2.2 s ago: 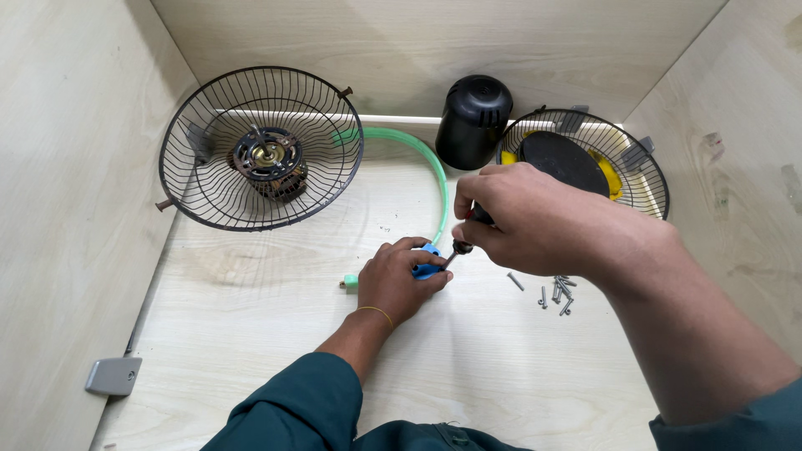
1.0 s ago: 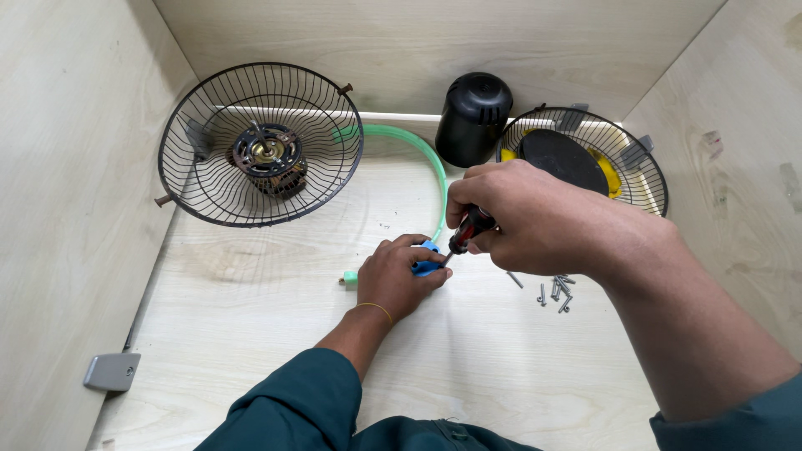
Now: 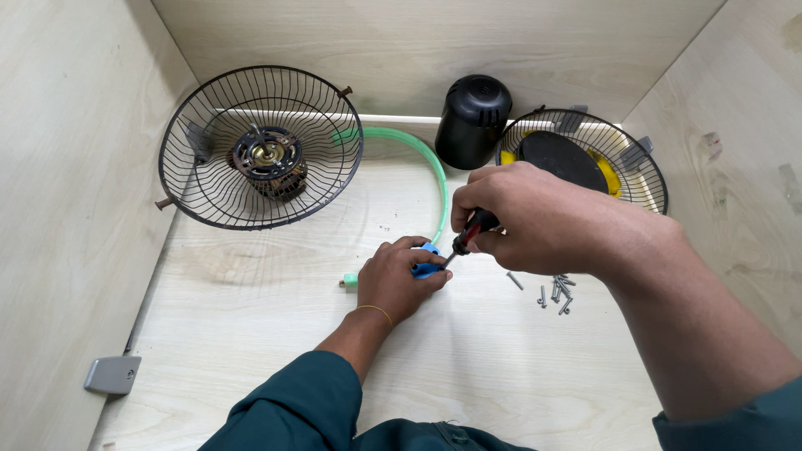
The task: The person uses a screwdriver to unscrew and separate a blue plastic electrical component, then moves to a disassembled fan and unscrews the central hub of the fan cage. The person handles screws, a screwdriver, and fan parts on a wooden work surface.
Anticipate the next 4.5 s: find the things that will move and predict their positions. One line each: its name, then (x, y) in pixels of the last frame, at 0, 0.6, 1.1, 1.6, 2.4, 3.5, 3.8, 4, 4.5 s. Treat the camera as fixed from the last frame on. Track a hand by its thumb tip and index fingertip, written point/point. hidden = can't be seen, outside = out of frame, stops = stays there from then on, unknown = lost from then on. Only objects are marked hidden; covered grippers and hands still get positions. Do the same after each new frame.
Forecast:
right hand: (465, 248)/(461, 231) (451, 244)/(460, 224) (459, 243)/(463, 217) (441, 244)/(453, 229) (468, 245)/(458, 222) (467, 253)/(461, 241) (459, 251)/(462, 235) (465, 226)/(485, 224) (467, 241)/(471, 215)

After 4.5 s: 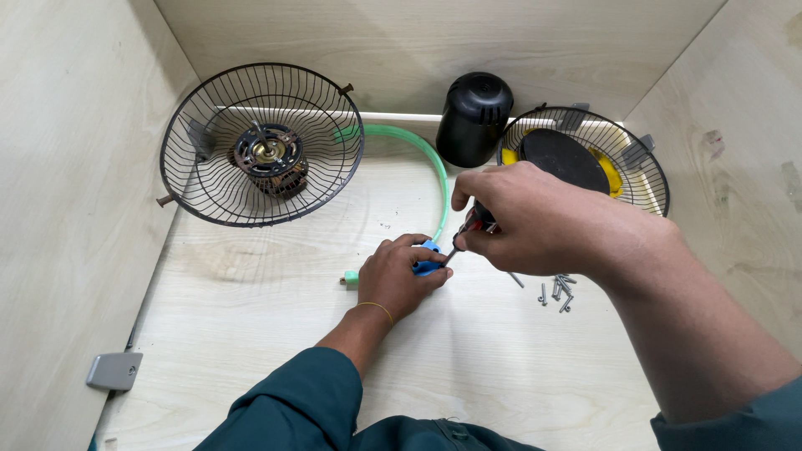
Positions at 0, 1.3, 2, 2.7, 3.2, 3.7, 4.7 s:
right hand: (468, 239)/(471, 214) (470, 227)/(481, 218) (463, 235)/(460, 223) (454, 232)/(446, 196) (464, 235)/(461, 227) (460, 232)/(471, 224) (473, 242)/(461, 232)

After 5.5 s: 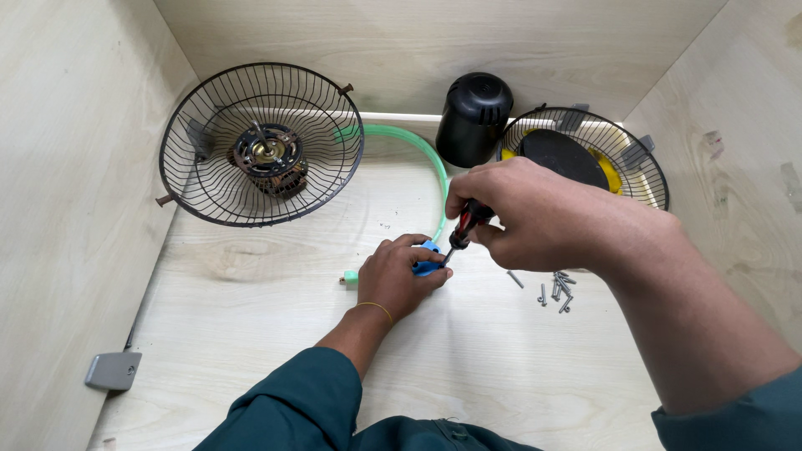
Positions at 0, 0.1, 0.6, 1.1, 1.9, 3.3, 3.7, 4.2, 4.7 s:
right hand: (476, 234)/(454, 224) (469, 234)/(473, 219) (478, 238)/(473, 231) (473, 231)/(472, 212) (472, 241)/(455, 239) (461, 241)/(472, 224) (478, 235)/(471, 226) (461, 222)/(475, 217) (467, 234)/(467, 224)

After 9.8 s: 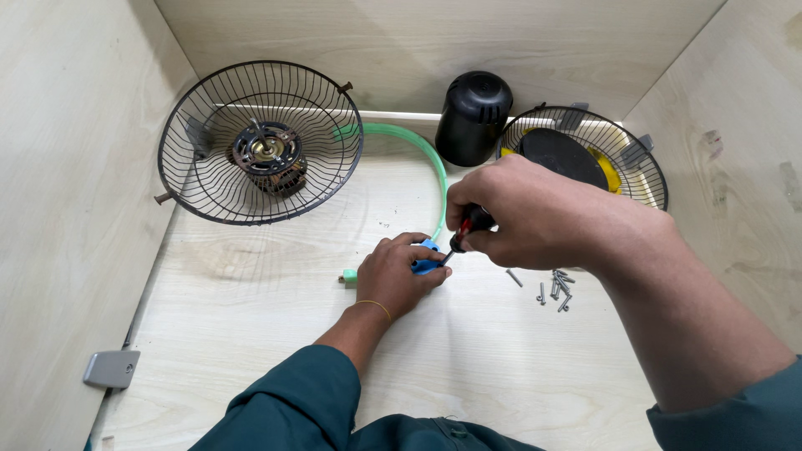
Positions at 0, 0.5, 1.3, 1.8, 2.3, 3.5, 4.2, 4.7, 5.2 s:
black and red screwdriver: (462, 233) (464, 224) (456, 229) (464, 227) (471, 242) (493, 252) (503, 253) (504, 245) (504, 245)
blue plastic housing cover: (426, 258) (427, 257) (426, 257) (427, 257) (427, 261) (436, 260) (422, 238) (445, 255) (475, 257)
left hand: (451, 275)/(442, 266) (451, 275)/(442, 265) (448, 275)/(441, 267) (450, 276)/(441, 265) (442, 287)/(444, 268) (438, 285)/(424, 250) (438, 260)/(407, 222) (449, 285)/(443, 235) (447, 290)/(435, 235)
right hand: (476, 242)/(468, 238) (456, 240)/(459, 213) (494, 236)/(463, 237) (453, 242)/(464, 221) (476, 242)/(464, 230) (483, 281)/(497, 272) (472, 273)/(475, 264) (464, 257)/(457, 254) (489, 263)/(486, 255)

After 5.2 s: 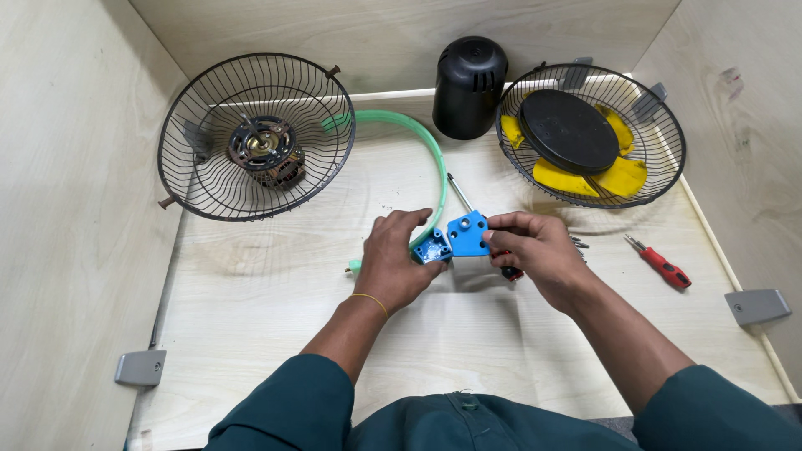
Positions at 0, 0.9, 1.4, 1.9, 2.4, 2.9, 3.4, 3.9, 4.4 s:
blue plastic housing cover: (469, 234) (612, 237) (606, 242) stops
blue plastic housing base: (431, 248) (433, 250) (431, 250) (432, 251) (435, 243) (436, 244) (508, 216) (578, 247) (556, 250)
curved green plastic strip: (432, 145) (432, 145) (432, 145) (432, 145) (434, 138) (428, 136) (442, 132) (441, 144) (427, 131)
left hand: (446, 270)/(430, 216) (438, 272)/(421, 236) (436, 272)/(420, 237) (438, 272)/(420, 238) (441, 264)/(424, 234) (430, 251)/(430, 232) (423, 245)/(425, 246) (410, 254)/(419, 242) (390, 232)/(396, 224)
right hand: (487, 239)/(484, 231) (609, 254)/(618, 238) (635, 249)/(637, 238) (632, 251)/(628, 245) (514, 238)/(512, 234) (442, 225)/(433, 245) (517, 206)/(517, 211) (590, 247)/(602, 239) (572, 245)/(584, 242)

